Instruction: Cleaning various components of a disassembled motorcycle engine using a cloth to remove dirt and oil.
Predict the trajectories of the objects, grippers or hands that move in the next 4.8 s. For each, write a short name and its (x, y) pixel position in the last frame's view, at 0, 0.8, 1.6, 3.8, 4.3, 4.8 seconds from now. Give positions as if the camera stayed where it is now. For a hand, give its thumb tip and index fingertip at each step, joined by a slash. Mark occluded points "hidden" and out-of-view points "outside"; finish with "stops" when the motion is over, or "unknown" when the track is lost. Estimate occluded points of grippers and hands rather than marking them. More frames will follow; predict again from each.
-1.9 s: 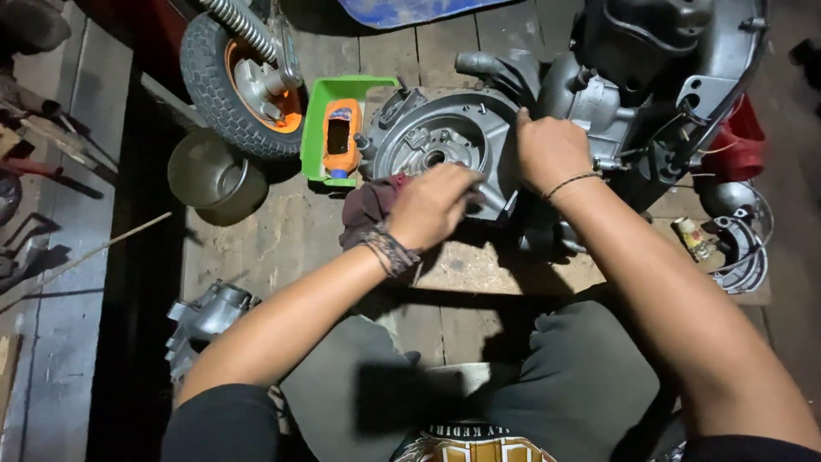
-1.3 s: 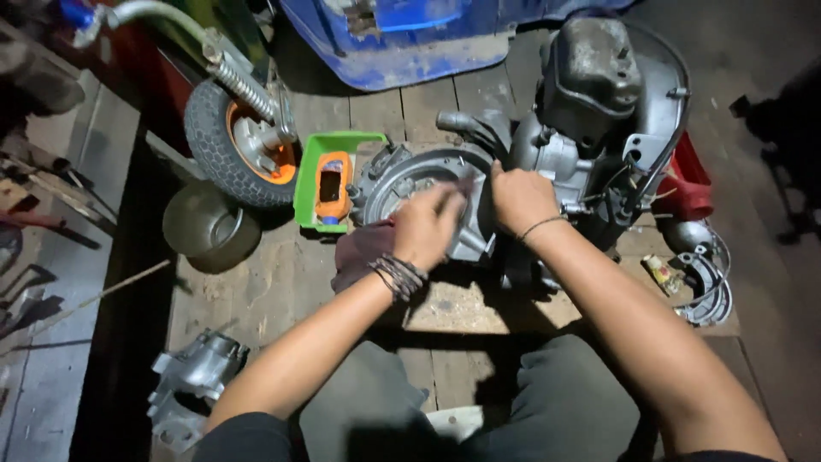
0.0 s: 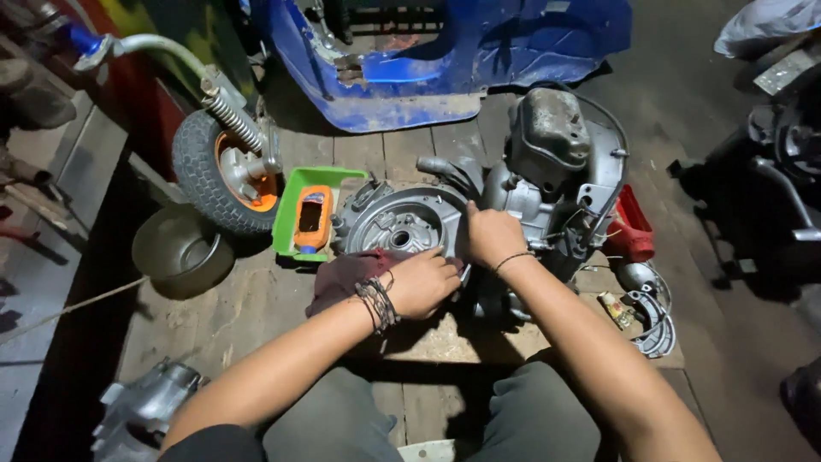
maroon cloth rag: (359, 276) (354, 273) (309, 227) (491, 153) (390, 174) (386, 181)
left hand: (443, 297)/(452, 284) (447, 278)/(442, 279) (265, 202)/(270, 204) (451, 154)/(435, 127) (334, 180)/(329, 170) (346, 241)/(329, 220)
right hand: (474, 225)/(470, 204) (476, 241)/(476, 214) (481, 181)/(479, 167) (555, 177)/(554, 166) (443, 199)/(449, 193) (368, 237)/(375, 232)

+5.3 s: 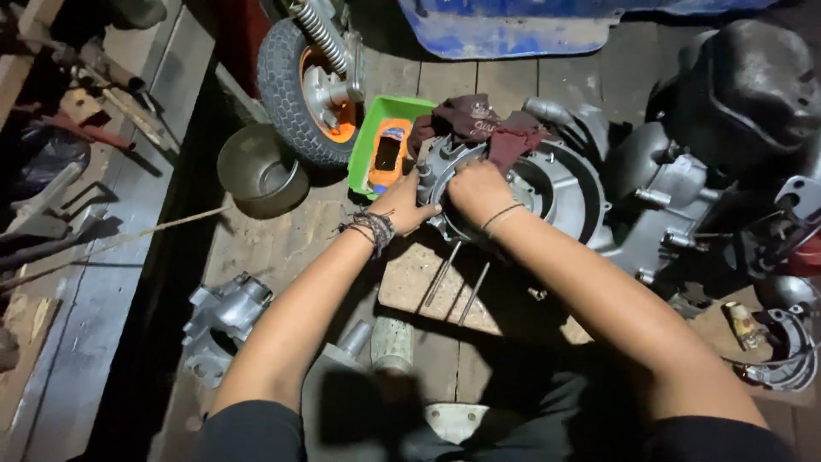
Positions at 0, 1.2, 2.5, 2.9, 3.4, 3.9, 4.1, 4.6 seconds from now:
left hand: (441, 204)/(416, 167) (443, 205)/(414, 157) (438, 207)/(452, 179) stops
right hand: (457, 184)/(460, 185) (546, 117)/(553, 110) (486, 178)/(494, 176) (501, 160)/(504, 169) (509, 185)/(512, 179) (501, 183)/(503, 181) (505, 181)/(510, 171) (502, 212)/(506, 200)

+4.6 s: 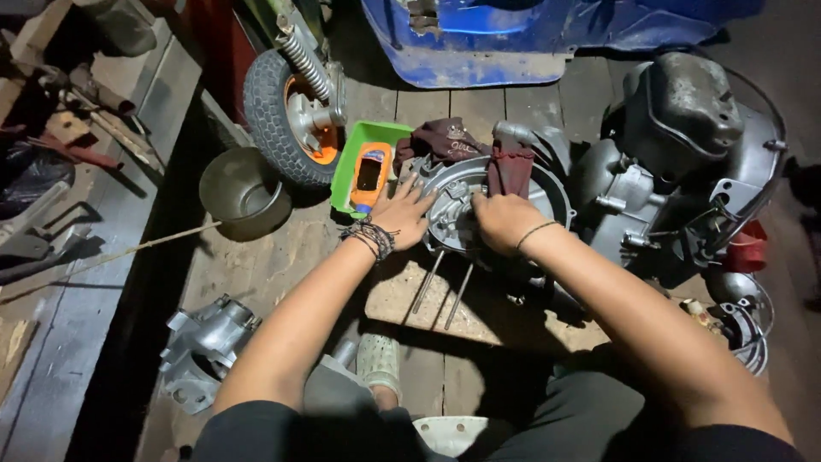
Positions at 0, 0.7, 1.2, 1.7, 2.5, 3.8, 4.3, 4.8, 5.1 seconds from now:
maroon cloth rag: (477, 151) (484, 156) (466, 142) (478, 153) (464, 148) (465, 151) (470, 157) (453, 146) (463, 155)
left hand: (425, 220)/(436, 193) (424, 220)/(436, 193) (425, 220)/(436, 194) (427, 221)/(438, 193) (424, 221)/(435, 195) (421, 223)/(428, 203) (428, 225)/(420, 185) stops
right hand: (482, 222)/(485, 211) (485, 208)/(494, 212) (478, 196)/(468, 180) (544, 166)/(536, 157) (487, 182)/(491, 173) (449, 204)/(453, 210) (447, 222)/(449, 221) (478, 179)/(478, 169) (476, 225)/(479, 219)

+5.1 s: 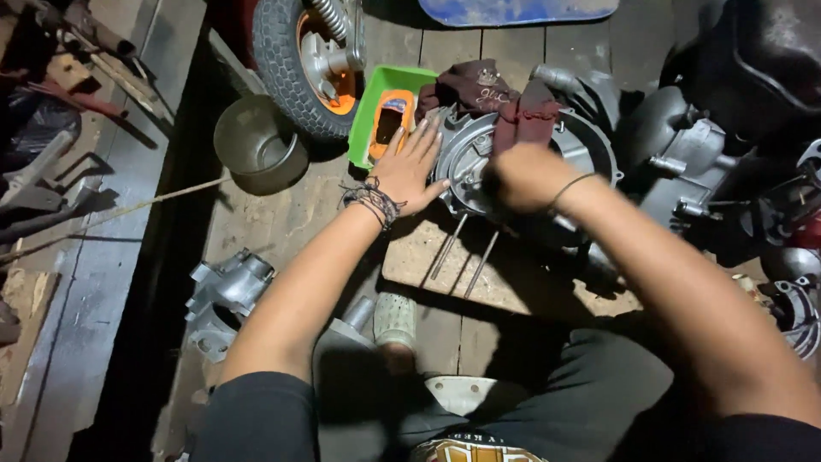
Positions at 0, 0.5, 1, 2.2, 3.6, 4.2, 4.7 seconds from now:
maroon cloth rag: (495, 103) (500, 107) (498, 98) (504, 94) (513, 115) (499, 87) (502, 91)
left hand: (453, 182)/(441, 135) (453, 183)/(440, 134) (453, 182)/(439, 134) (455, 182)/(440, 135) (523, 192)/(521, 141) (493, 113)/(482, 91) (545, 174)/(527, 162)
right hand: (505, 184)/(509, 177) (477, 204)/(470, 193) (550, 129)/(550, 125) (536, 157)/(531, 142) (549, 147)/(541, 117) (571, 190)/(578, 153) (566, 187)/(575, 168)

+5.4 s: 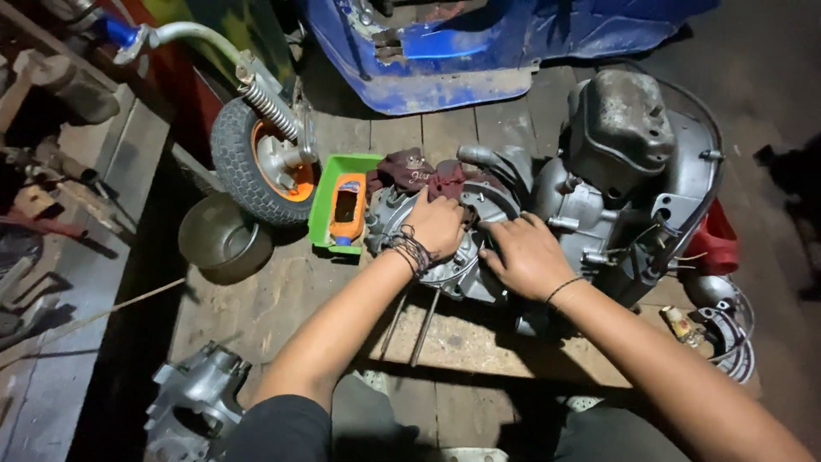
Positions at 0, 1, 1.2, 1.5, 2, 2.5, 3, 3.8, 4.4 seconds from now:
left hand: (465, 224)/(458, 217) (467, 225)/(462, 220) (448, 212)/(441, 211) (399, 186)/(399, 179) (426, 205)/(433, 180) (421, 206)/(418, 197) (443, 217)/(459, 193) (449, 222)/(465, 196) (447, 217)/(455, 197)
right hand: (484, 254)/(489, 231) (483, 254)/(487, 228) (484, 253)/(487, 227) (484, 254)/(487, 228) (484, 255)/(485, 227) (485, 255)/(485, 228) (483, 255)/(488, 232) (479, 257)/(476, 226) (476, 259)/(472, 227)

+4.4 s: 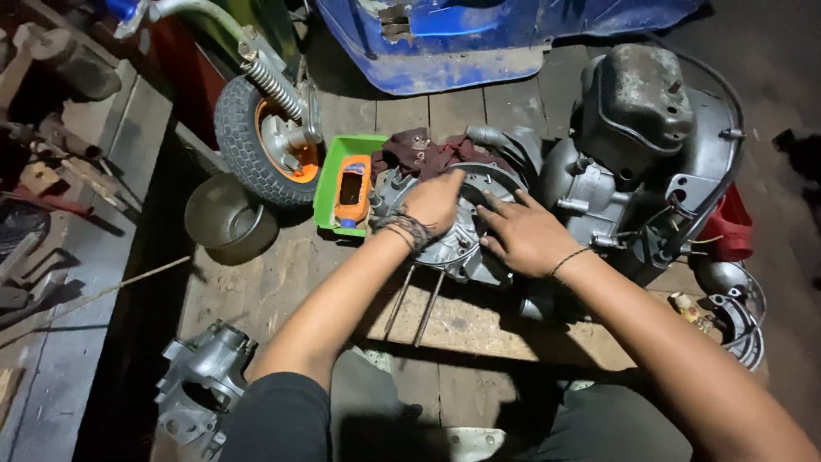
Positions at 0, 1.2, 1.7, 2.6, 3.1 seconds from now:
left hand: (453, 198)/(461, 177) (442, 174)/(445, 172) (446, 183)/(447, 173) (441, 190)/(433, 175) (407, 160)/(406, 142)

